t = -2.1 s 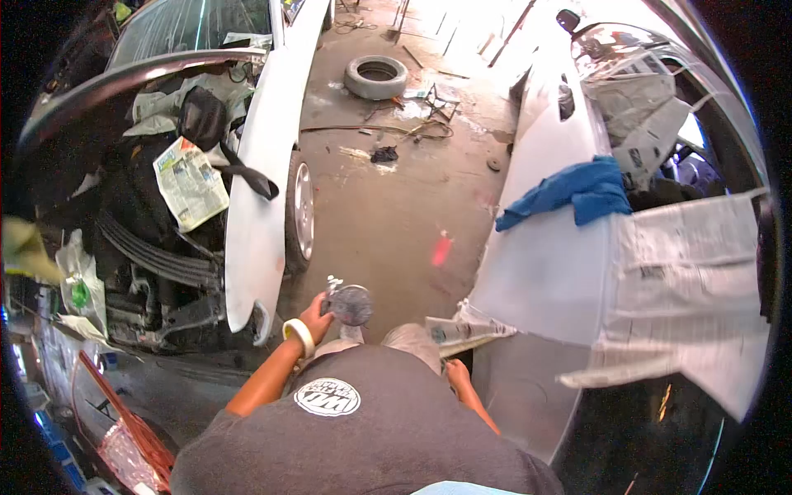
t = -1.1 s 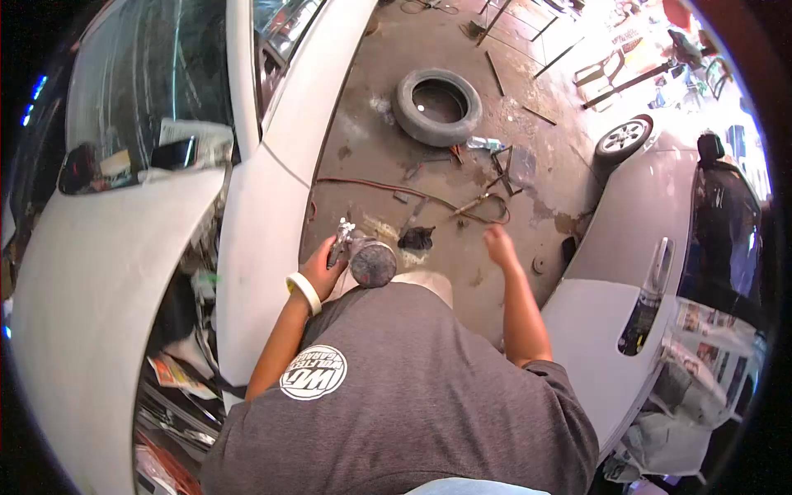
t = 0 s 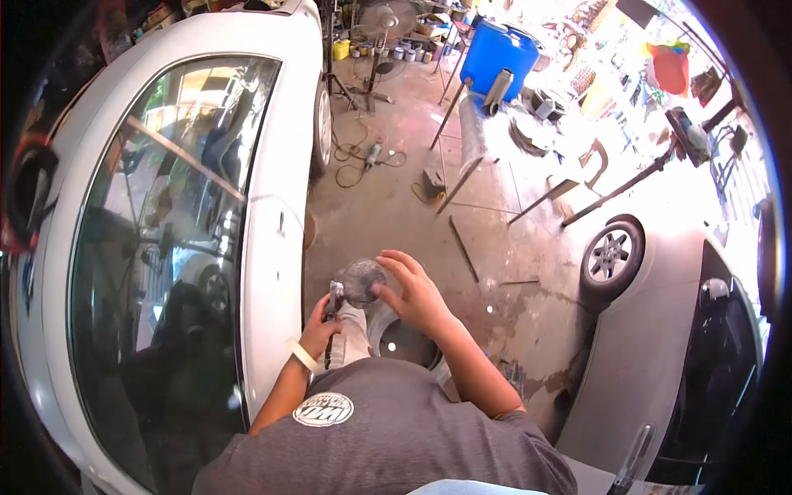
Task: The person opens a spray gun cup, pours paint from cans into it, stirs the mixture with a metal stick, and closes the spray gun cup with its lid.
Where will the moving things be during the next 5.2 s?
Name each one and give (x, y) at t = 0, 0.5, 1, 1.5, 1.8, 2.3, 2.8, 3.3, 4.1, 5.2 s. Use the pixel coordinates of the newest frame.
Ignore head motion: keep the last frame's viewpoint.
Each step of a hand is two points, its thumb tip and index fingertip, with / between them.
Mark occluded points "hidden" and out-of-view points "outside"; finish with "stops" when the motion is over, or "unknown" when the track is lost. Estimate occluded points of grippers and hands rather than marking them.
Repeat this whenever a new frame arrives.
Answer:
metal spray gun with cup: (355, 286) (390, 66) (428, 24) outside outside outside outside outside outside outside
round spray gun cup lid: (363, 281) (403, 111) (440, 24) (454, 20) (466, 32) (488, 53) (497, 52) stops
small orange-stained can lid: hidden hidden hidden (476, 45) (476, 45) (476, 45) (476, 45) (475, 38) (474, 28) hidden
left hand: (341, 325)/(334, 295) (369, 138)/(373, 134) (399, 60)/(398, 60) (425, 23)/(422, 22) (434, 6)/(435, 6) outside (447, 3)/(442, 3) (452, 1)/(447, 1) (448, 2)/(443, 2) (446, 5)/(441, 6)
right hand: (378, 290)/(381, 261) (392, 114)/(403, 103) (435, 24)/(436, 20) (460, 18)/(454, 20) (478, 32)/(468, 29) (498, 51)/(492, 52) (487, 48)/(489, 51) (475, 44)/(476, 45) (473, 30)/(477, 29) (465, 26)/(465, 27)

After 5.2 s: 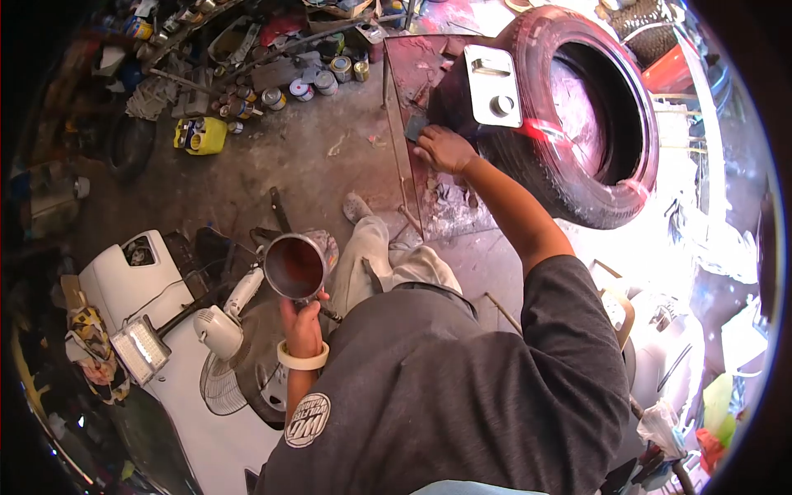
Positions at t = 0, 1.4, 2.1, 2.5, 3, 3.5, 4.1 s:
metal spray gun with cup: (298, 269) (447, 29) (452, 18) outside (466, 57) stops
left hand: (314, 306)/(299, 273) (424, 69)/(413, 53) (411, 47)/(431, 24) (409, 45)/(424, 37) (437, 59)/(445, 50) (316, 87)/(319, 86) (245, 73)/(243, 97)
right hand: (419, 150)/(422, 144) (482, 282)/(482, 285) (441, 18)/outside (423, 20)/outside (489, 159)/(522, 170) (393, 162)/(415, 172) (284, 143)/(300, 149)

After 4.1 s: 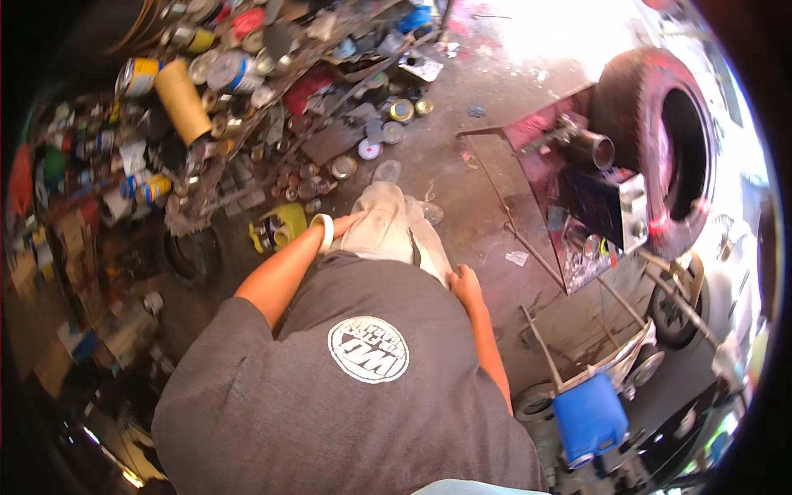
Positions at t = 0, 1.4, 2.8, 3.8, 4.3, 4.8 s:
small yellow and blue can: hidden (329, 180) (365, 179) (410, 188) (546, 286) (600, 281)
larger yellow and blue paint can: hidden hidden (342, 182) (289, 226) (432, 199) (576, 193)
silver paint can lid: hidden hidden hidden hidden (419, 194) (577, 191)
left hand: (365, 210)/(367, 227) (360, 185)/(357, 182) (353, 185)/(334, 179) (301, 236)/(267, 216) (419, 217)/(427, 164) (564, 206)/(592, 176)
right hand: (449, 271)/(460, 265) (335, 176)/(322, 168) (385, 182)/(369, 161) (421, 208)/(442, 173) (537, 287)/(562, 295) (592, 278)/(612, 287)

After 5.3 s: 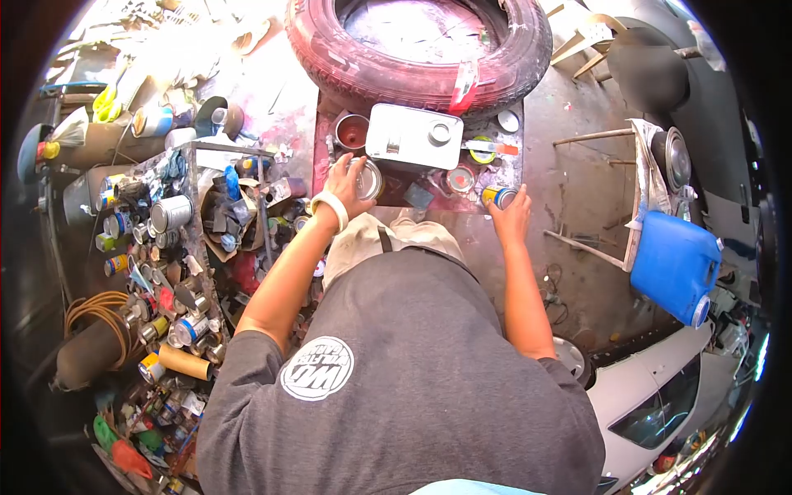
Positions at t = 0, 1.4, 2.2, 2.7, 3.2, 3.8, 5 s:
larger yellow and blue paint can: (365, 181) (355, 190) (359, 183) (358, 186) (321, 176) (324, 140) (326, 135)
silver paint can lid: (364, 179) (351, 189) (348, 199) (455, 190) (476, 203) (490, 224) (492, 220)
left hand: (370, 201)/(363, 156) (378, 204)/(343, 171) (380, 200)/(335, 173) (379, 203)/(336, 177) (334, 196)/(298, 159) (332, 161)/(321, 123) (326, 160)/(315, 107)
right hand: (490, 203)/(524, 187) (362, 205)/(334, 174) (358, 213)/(337, 181) (441, 215)/(465, 172) (451, 214)/(499, 189) (462, 226)/(517, 219) (464, 221)/(519, 213)

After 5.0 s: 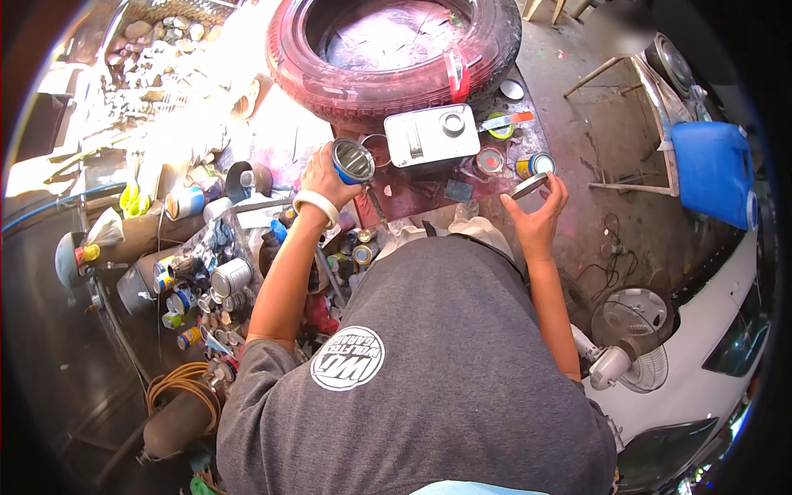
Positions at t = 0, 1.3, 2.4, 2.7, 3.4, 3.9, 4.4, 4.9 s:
larger yellow and blue paint can: (351, 162) (339, 161) (351, 164) (353, 164) (343, 162) (328, 176) (368, 234) (394, 245)
silver paint can lid: (530, 187) (521, 189) (528, 193) (528, 192) (522, 190) (496, 170) (364, 243) (386, 254)
left hand: (359, 184)/(331, 141) (364, 181)/(318, 145) (359, 181)/(333, 145) (360, 185)/(330, 143) (362, 177)/(333, 151) (370, 185)/(301, 171) (409, 234)/(342, 224) (426, 247)/(369, 237)
right hand: (504, 197)/(551, 172) (498, 201)/(542, 172) (503, 204)/(547, 177) (503, 204)/(547, 176) (500, 202)/(544, 172) (478, 198)/(519, 143) (391, 252)/(343, 219) (406, 263)/(368, 234)

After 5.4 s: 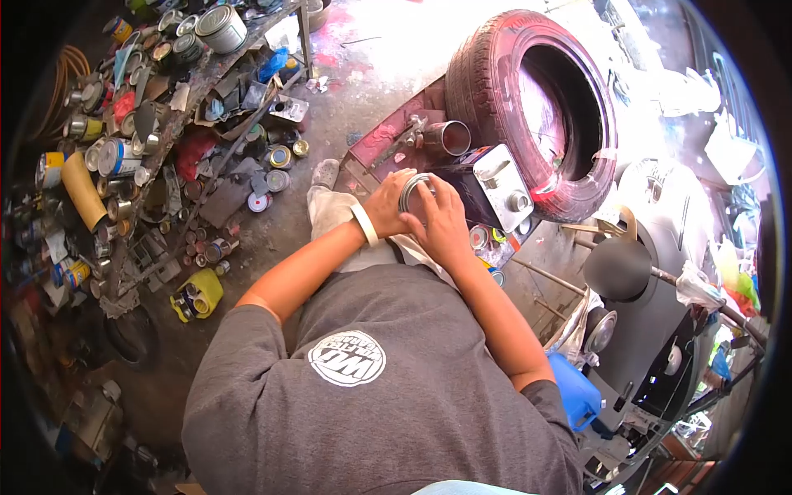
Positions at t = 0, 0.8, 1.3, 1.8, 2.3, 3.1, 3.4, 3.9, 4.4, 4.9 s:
metal spray gun with cup: (443, 139) (443, 139) (443, 139) (443, 139) (443, 139) (396, 85) (358, 66) (375, 120) (406, 161) (404, 159)
larger yellow and blue paint can: (413, 196) (430, 168) (434, 173) (433, 180) (425, 175) (430, 173) (446, 129) (445, 136) stops
silver paint can lid: (418, 196) (434, 166) (436, 171) (435, 178) (428, 175) (433, 172) (450, 128) (449, 135) stops
left hand: (419, 221)/(416, 174) (425, 197)/(426, 173) (420, 203)/(422, 172) (371, 192)/(392, 167) (406, 146)/(392, 121) (363, 116)/(367, 107) (335, 95)/(334, 93) (348, 151)/(354, 139) (402, 187)/(392, 182) (406, 183)/(388, 174)
right hand: (407, 217)/(423, 182) (387, 170)/(393, 168) (386, 172)/(387, 159) (422, 223)/(451, 211) (400, 179)/(450, 179) (403, 178)/(455, 174) (422, 128)/(471, 129) (413, 154)/(450, 140) (441, 269)/(462, 256) (500, 295)/(522, 288)

